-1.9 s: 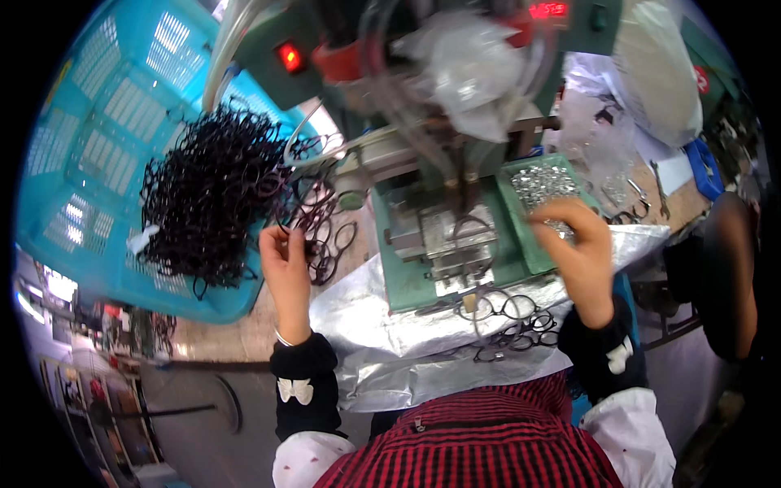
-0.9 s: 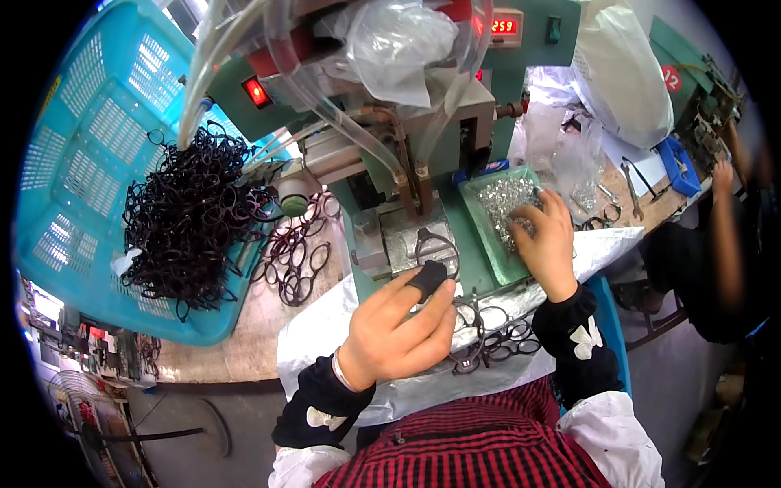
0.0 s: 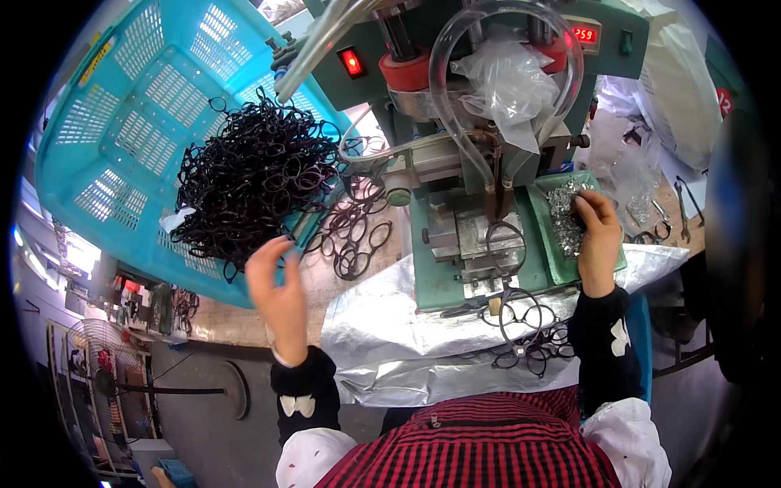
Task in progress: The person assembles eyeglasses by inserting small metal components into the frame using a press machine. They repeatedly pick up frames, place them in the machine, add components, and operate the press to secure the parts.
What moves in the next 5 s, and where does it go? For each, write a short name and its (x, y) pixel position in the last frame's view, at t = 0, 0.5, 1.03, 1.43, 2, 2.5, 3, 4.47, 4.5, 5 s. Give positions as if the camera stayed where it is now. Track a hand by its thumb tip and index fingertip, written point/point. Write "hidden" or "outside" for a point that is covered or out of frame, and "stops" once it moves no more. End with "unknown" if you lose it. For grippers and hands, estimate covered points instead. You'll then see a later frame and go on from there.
dark eyeglass frame: hidden (336, 240) (335, 227) (431, 293) (508, 284) (531, 279) (531, 279) hidden hidden hidden
dark eyeglass frame: hidden hidden hidden hidden hidden hidden (255, 277) (512, 283) stops
left hand: (289, 263)/(288, 252) (328, 254)/(329, 249) (345, 244)/(343, 239) (457, 311)/(424, 284) (498, 305)/(503, 298) (268, 299)/(264, 291) (288, 298)/(282, 299) (512, 249)/(525, 286) (510, 250)/(524, 288) (429, 375)/(420, 342)
right hand: (581, 202)/(581, 193) (589, 250)/(589, 240) (501, 221)/(513, 181) (498, 224)/(513, 174) (570, 223)/(571, 211) (590, 206)/(590, 198) (611, 239)/(612, 227) (577, 225)/(580, 215) (575, 224)/(579, 216) (600, 219)/(597, 210)

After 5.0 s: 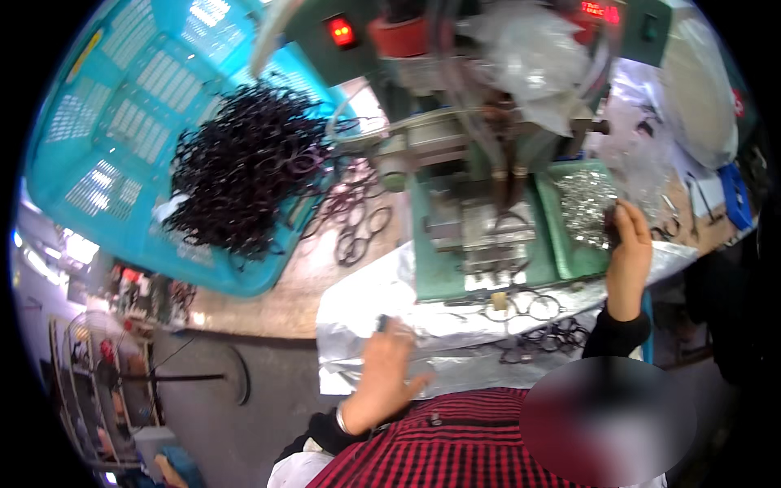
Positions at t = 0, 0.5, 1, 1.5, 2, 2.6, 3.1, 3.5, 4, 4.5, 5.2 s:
dark eyeglass frame: hidden (333, 199) (348, 188) (345, 153) (522, 277) (520, 282) (520, 282) (520, 282) hidden hidden hidden
dark eyeglass frame: hidden hidden hidden hidden hidden hidden (335, 190) (349, 189) (351, 159) (524, 280) (520, 281)
left hand: (428, 367)/(420, 332) (339, 218)/(342, 214) (356, 224)/(353, 219) (319, 181)/(311, 158) (506, 296)/(513, 294) (264, 313)/(255, 298) (339, 199)/(331, 208) (349, 205)/(350, 208) (329, 183)/(321, 162) (506, 295)/(516, 293) (277, 246)/(271, 240)
right hand: (612, 211)/(609, 201) (590, 215)/(592, 204) (530, 205)/(534, 172) (512, 210)/(521, 164) (587, 219)/(589, 210) (622, 216)/(620, 206) (607, 232)/(610, 223) (551, 209)/(547, 192) (513, 204)/(520, 164) (587, 220)/(592, 212) (630, 212)/(627, 205)

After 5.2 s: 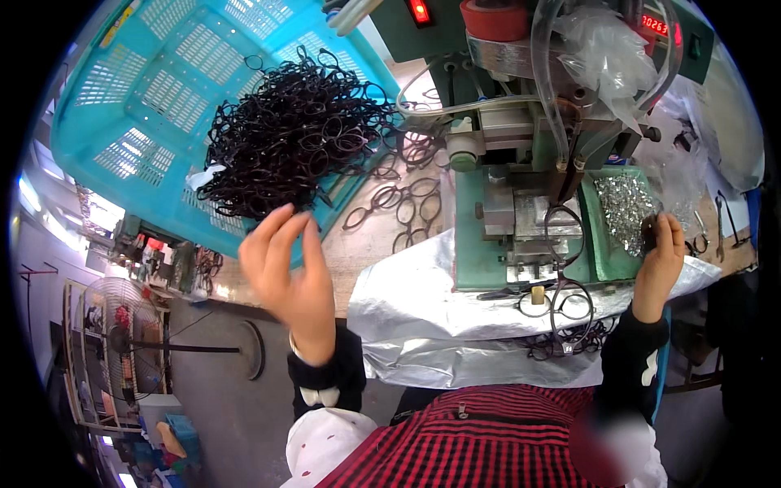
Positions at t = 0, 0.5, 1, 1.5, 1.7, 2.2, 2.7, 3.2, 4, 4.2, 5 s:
dark eyeglass frame: (372, 206) (375, 202) (391, 187) (524, 255) (564, 273) (559, 275) (559, 275) (559, 275) hidden hidden hidden
dark eyeglass frame: hidden hidden hidden hidden hidden hidden (370, 158) (375, 178) (377, 188) (528, 272) (564, 279)
left hand: (317, 226)/(312, 219) (367, 213)/(365, 208) (387, 221)/(384, 219) (501, 290)/(502, 282) (543, 291)/(550, 291) (498, 312)/(516, 306) (391, 175)/(381, 177) (370, 207)/(362, 192) (473, 193)/(427, 172) (547, 279)/(542, 281) (377, 318)/(366, 312)
right hand: (661, 218)/(658, 212) (646, 252)/(649, 243) (560, 199)/(575, 165) (574, 216)/(583, 165) (641, 210)/(647, 186) (599, 194)/(602, 187) (622, 208)/(625, 203) (615, 201)/(618, 190) (559, 214)/(575, 163) (610, 194)/(614, 162) (623, 211)/(630, 202)

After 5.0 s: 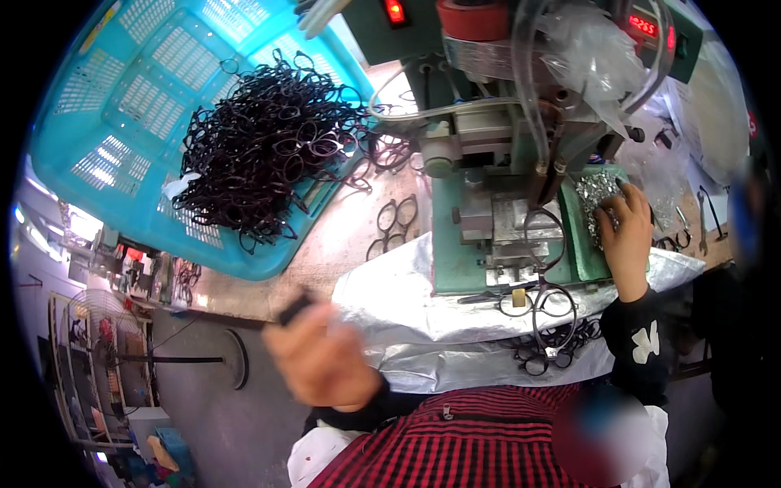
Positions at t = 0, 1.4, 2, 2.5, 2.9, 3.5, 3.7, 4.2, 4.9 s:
dark eyeglass frame: hidden (344, 183) (542, 271) (543, 283) (543, 283) (543, 283) (543, 283) hidden hidden
dark eyeglass frame: hidden hidden (370, 215) (370, 215) (361, 214) (364, 185) (360, 188) (540, 286) (542, 280)
left hand: (358, 328)/(346, 323) (331, 202)/(335, 199) (529, 294)/(537, 292) (314, 250)/(314, 242) (349, 227)/(352, 221) (372, 218)/(369, 214) (367, 225)/(364, 220) (508, 307)/(523, 306) (466, 336)/(478, 329)
right hand: (605, 211)/(611, 202) (531, 203)/(543, 166) (603, 219)/(606, 213) (627, 209)/(625, 200) (617, 233)/(621, 223) (541, 202)/(547, 178) (540, 201)/(555, 168) (581, 205)/(586, 169) (606, 207)/(610, 199)

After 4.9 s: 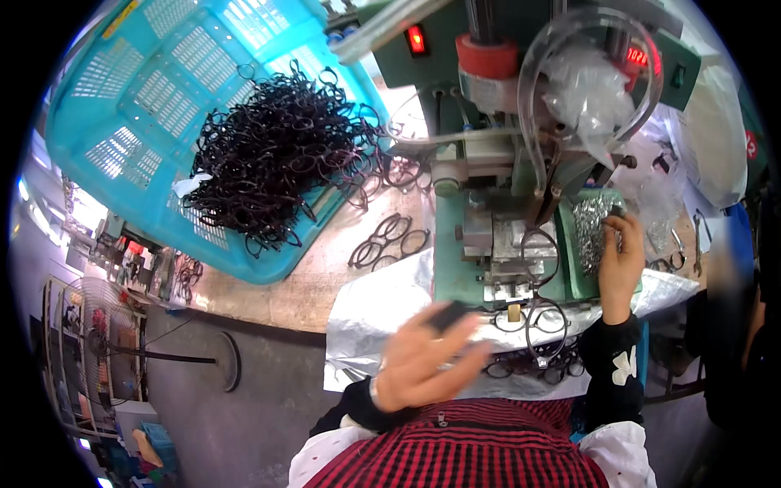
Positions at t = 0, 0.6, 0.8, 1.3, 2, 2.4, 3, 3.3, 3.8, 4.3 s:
dark eyeglass frame: hidden (354, 205) (352, 191) (370, 200) (542, 294) (538, 294) (538, 294) (538, 294) (538, 294) hidden
dark eyeglass frame: hidden hidden (395, 246) (395, 246) (395, 246) (395, 246) (381, 237) (355, 222) (373, 224) (529, 293)
left hand: (466, 344)/(478, 336) (371, 223)/(365, 221) (353, 207)/(348, 209) (371, 231)/(369, 227) (522, 307)/(536, 306) (482, 335)/(500, 328) (379, 245)/(379, 243) (355, 226)/(353, 223) (369, 231)/(369, 227) (516, 310)/(525, 310)
right hand: (605, 231)/(608, 224) (621, 251)/(623, 244) (626, 272)/(627, 263) (544, 223)/(561, 186) (602, 244)/(606, 235) (598, 227)/(601, 216) (597, 230)/(599, 221) (612, 274)/(613, 262) (541, 224)/(557, 190) (600, 228)/(607, 201)

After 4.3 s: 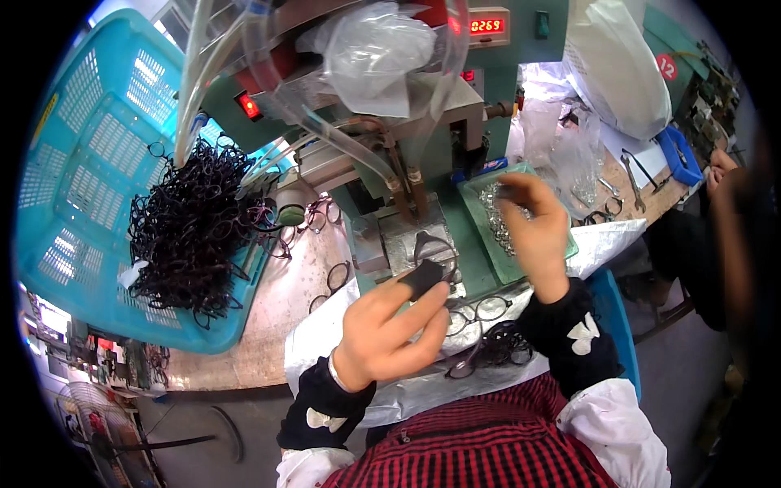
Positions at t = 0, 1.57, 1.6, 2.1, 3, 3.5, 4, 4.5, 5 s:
dark eyeglass frame: hidden (295, 209) (298, 211) (258, 251) (447, 299) (445, 300) (445, 300) (445, 300) hidden
dark eyeglass frame: hidden hidden hidden hidden hidden (259, 249) (299, 227) (250, 205) (445, 298)
left hand: (429, 319)/(433, 319) (319, 206)/(319, 196) (321, 211)/(319, 203) (242, 274)/(243, 268) (429, 340)/(438, 325) (249, 286)/(250, 279) (318, 257)/(318, 256) (232, 219)/(230, 212) (430, 325)/(439, 328)
right hand: (505, 209)/(504, 181) (512, 226)/(509, 216) (501, 225)/(498, 213) (424, 231)/(435, 187) (516, 198)/(518, 193) (517, 190)/(515, 179) (504, 240)/(506, 230) (432, 229)/(442, 188) (506, 215)/(505, 199)

